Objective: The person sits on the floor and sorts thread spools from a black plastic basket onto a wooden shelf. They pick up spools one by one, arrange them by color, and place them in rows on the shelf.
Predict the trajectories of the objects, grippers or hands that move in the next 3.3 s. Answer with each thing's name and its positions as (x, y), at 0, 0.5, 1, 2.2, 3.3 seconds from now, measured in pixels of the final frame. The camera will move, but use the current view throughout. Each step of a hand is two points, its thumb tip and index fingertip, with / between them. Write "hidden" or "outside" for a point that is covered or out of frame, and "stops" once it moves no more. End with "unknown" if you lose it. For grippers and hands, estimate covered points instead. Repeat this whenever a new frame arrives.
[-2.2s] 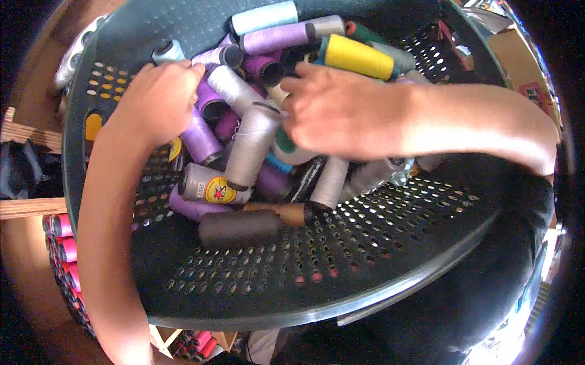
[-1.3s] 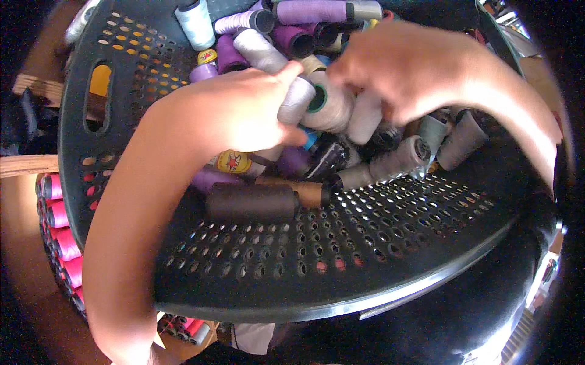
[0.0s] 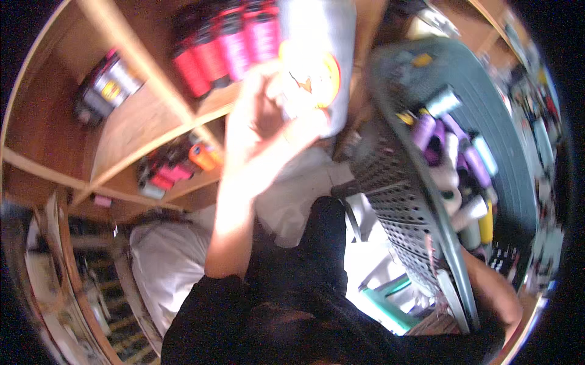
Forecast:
light grey spool with yellow label: (315, 64) (135, 64) (159, 45) (149, 50) (167, 43)
charcoal thread spool: (449, 172) (485, 162) (476, 199) (100, 98) (89, 107)
pale silver spool with yellow label: (124, 77) (124, 77) (133, 56) (136, 64) (137, 61)
left hand: (309, 108)/(286, 58) (153, 76)/(135, 82) (162, 66)/(144, 66) (116, 96)/(97, 99) (101, 107)/(87, 110)
right hand: (410, 215)/(412, 195) (483, 174)/(490, 148) (523, 177)/(509, 101) (148, 69)/(167, 45) (136, 83)/(151, 68)

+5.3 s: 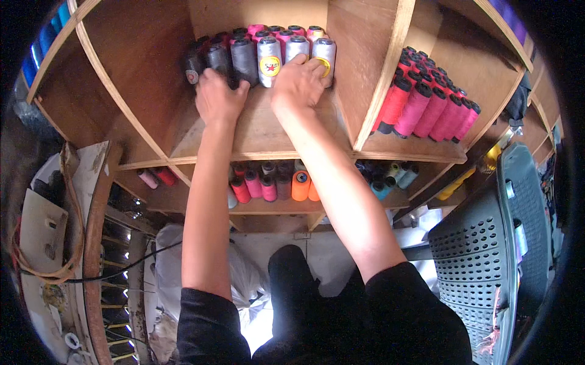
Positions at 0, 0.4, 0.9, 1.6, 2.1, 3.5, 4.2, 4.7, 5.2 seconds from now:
charcoal thread spool: (218, 60) (218, 62) (222, 60) (488, 144) hidden hidden hidden hidden hidden
plastic-wrapped grey spool: hidden hidden hidden hidden (486, 303) hidden (507, 224) (509, 207) (522, 160)
off-white thread spool: hidden hidden hidden (503, 230) (503, 230) (509, 237) stops
left hand: (245, 85)/(216, 79) (241, 80)/(185, 77) (245, 81)/(188, 72) unknown
right hand: (286, 69)/(291, 68) (300, 69)/(325, 60) (305, 69)/(328, 59) (539, 214)/(541, 210) (511, 284)/(510, 266) (485, 308)/(482, 297) (514, 273)/(518, 268) (515, 287)/(517, 286) (504, 313)/(504, 305)

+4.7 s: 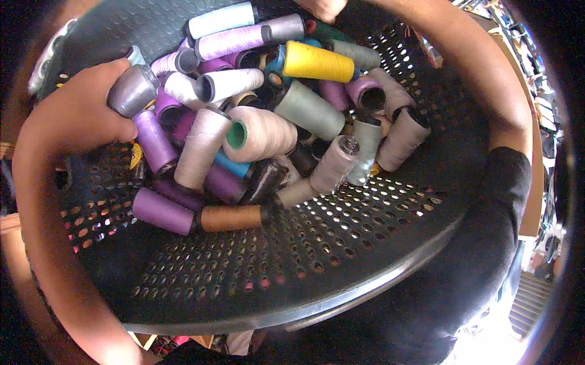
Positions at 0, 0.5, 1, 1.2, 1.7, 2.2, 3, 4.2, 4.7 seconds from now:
plastic-wrapped grey spool: (133, 90) (51, 93) (73, 82) (87, 71) (170, 72) (187, 74) (287, 175) (116, 95) (140, 94)
slim white thread spool: (230, 84) (230, 84) (230, 84) (230, 84) (204, 138) (200, 129) stops
large cream spool with green core: (261, 134) (261, 134) (261, 134) (261, 134) (249, 141) (260, 131) (250, 131) (143, 139) (173, 129)
pale sage green thread spool: (310, 110) (310, 110) (310, 110) (310, 110) (310, 110) (310, 110) (324, 129) (216, 89) (216, 89)
yellow thread spool: (318, 62) (318, 62) (318, 62) (318, 62) (318, 62) (318, 62) (318, 62) (321, 27) (324, 52)
left hand: (112, 139)/(124, 76) (72, 112)/(66, 62) (84, 124)/(75, 82) (85, 134)/(73, 92) (164, 146)/(141, 108) (184, 119)/(159, 94) (256, 204)/(248, 162) (106, 147)/(116, 120) (115, 127)/(123, 84)
right hand: (314, 20)/(314, 13) (352, 51)/(336, 41) (333, 45)/(322, 34) (265, 45)/(234, 28) (254, 143)/(192, 111) (265, 121)/(241, 101) (305, 137)/(285, 106) (308, 93)/(300, 84) (273, 87)/(282, 63)

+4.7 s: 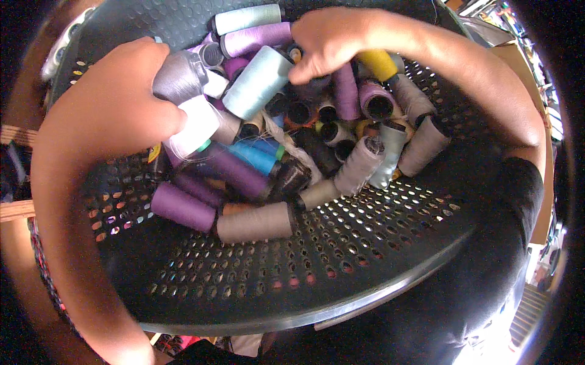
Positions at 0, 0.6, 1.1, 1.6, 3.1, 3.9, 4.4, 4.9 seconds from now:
plastic-wrapped grey spool: (180, 78) (212, 78) (211, 70) (215, 67) (132, 2) outside outside outside
tangled blue-grey spool with blue core: (313, 88) (316, 60) (302, 95) (294, 91) outside outside outside outside
left hand: (152, 107)/(162, 65) (182, 108)/(200, 59) (196, 108)/(221, 54) (215, 104)/(231, 55) unknown
right hand: (312, 87)/(321, 64) (308, 39)/(331, 36) (295, 66)/(311, 71) (285, 46)/(299, 63) (174, 16)/(162, 4) outside outside outside/(122, 364)

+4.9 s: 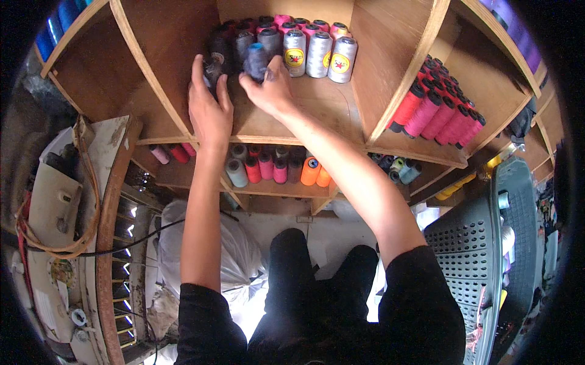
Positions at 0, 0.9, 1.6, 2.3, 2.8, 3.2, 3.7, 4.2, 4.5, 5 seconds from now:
silver spool with yellow label: (294, 53) (294, 53) (325, 86) (341, 80) stops
pale silver spool with yellow label: (318, 55) (318, 55) (318, 55) (318, 55) (318, 55) (318, 55) (322, 53) (264, 60) (233, 73) (226, 68)
plastic-wrapped grey spool: (214, 71) (211, 81) (214, 77) (217, 76) (247, 66) (301, 52) stops
tangled blue-grey spool with blue core: (256, 62) (257, 73) (257, 73) (258, 73) (316, 72) (366, 134) (395, 166) (329, 85) (323, 54) (318, 53)
left hand: (225, 76)/(199, 59) (230, 84)/(189, 65) (232, 85)/(194, 68) (233, 84)/(200, 69) (259, 77)/(238, 45) (295, 62)/(291, 27) (314, 54)/(320, 25) (265, 48)/(262, 25) (220, 63)/(222, 41) (211, 66)/(218, 40)
right hand: (241, 74)/(267, 64) (290, 35)/(299, 26) (322, 70)/(332, 58) (247, 70)/(254, 44) (312, 67)/(323, 46) (375, 133)/(381, 103) (406, 173)/(413, 141) (334, 77)/(344, 54) (316, 22)/(325, 17) (325, 30)/(334, 27)

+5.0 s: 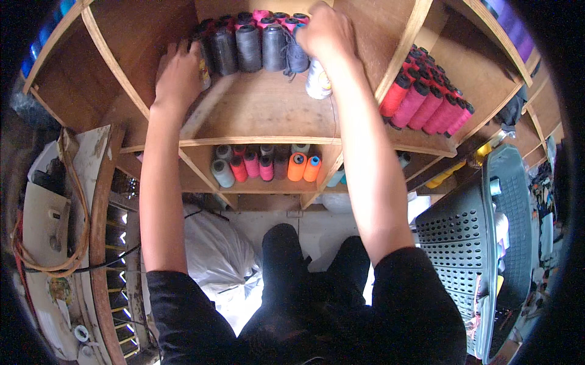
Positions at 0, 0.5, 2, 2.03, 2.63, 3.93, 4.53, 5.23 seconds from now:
silver spool with yellow label: (319, 79) (311, 64) hidden hidden hidden hidden hidden hidden
light grey thread spool: hidden hidden hidden hidden (512, 264) (534, 223) (524, 219) (539, 208)
left hand: (189, 68)/(194, 41) (194, 84)/(188, 53) (312, 43)/(296, 41) (328, 32)/(313, 25) (533, 198)/(540, 191) (514, 213)/(528, 197) (517, 206)/(525, 200) (533, 203)/(539, 190)
right hand: (303, 24)/(312, 20) (294, 82)/(324, 61) (316, 96)/(323, 81) (339, 90)/(348, 73) (536, 258)/(537, 260) (530, 230)/(528, 228) (472, 326)/(476, 330) (464, 335)/(465, 332)

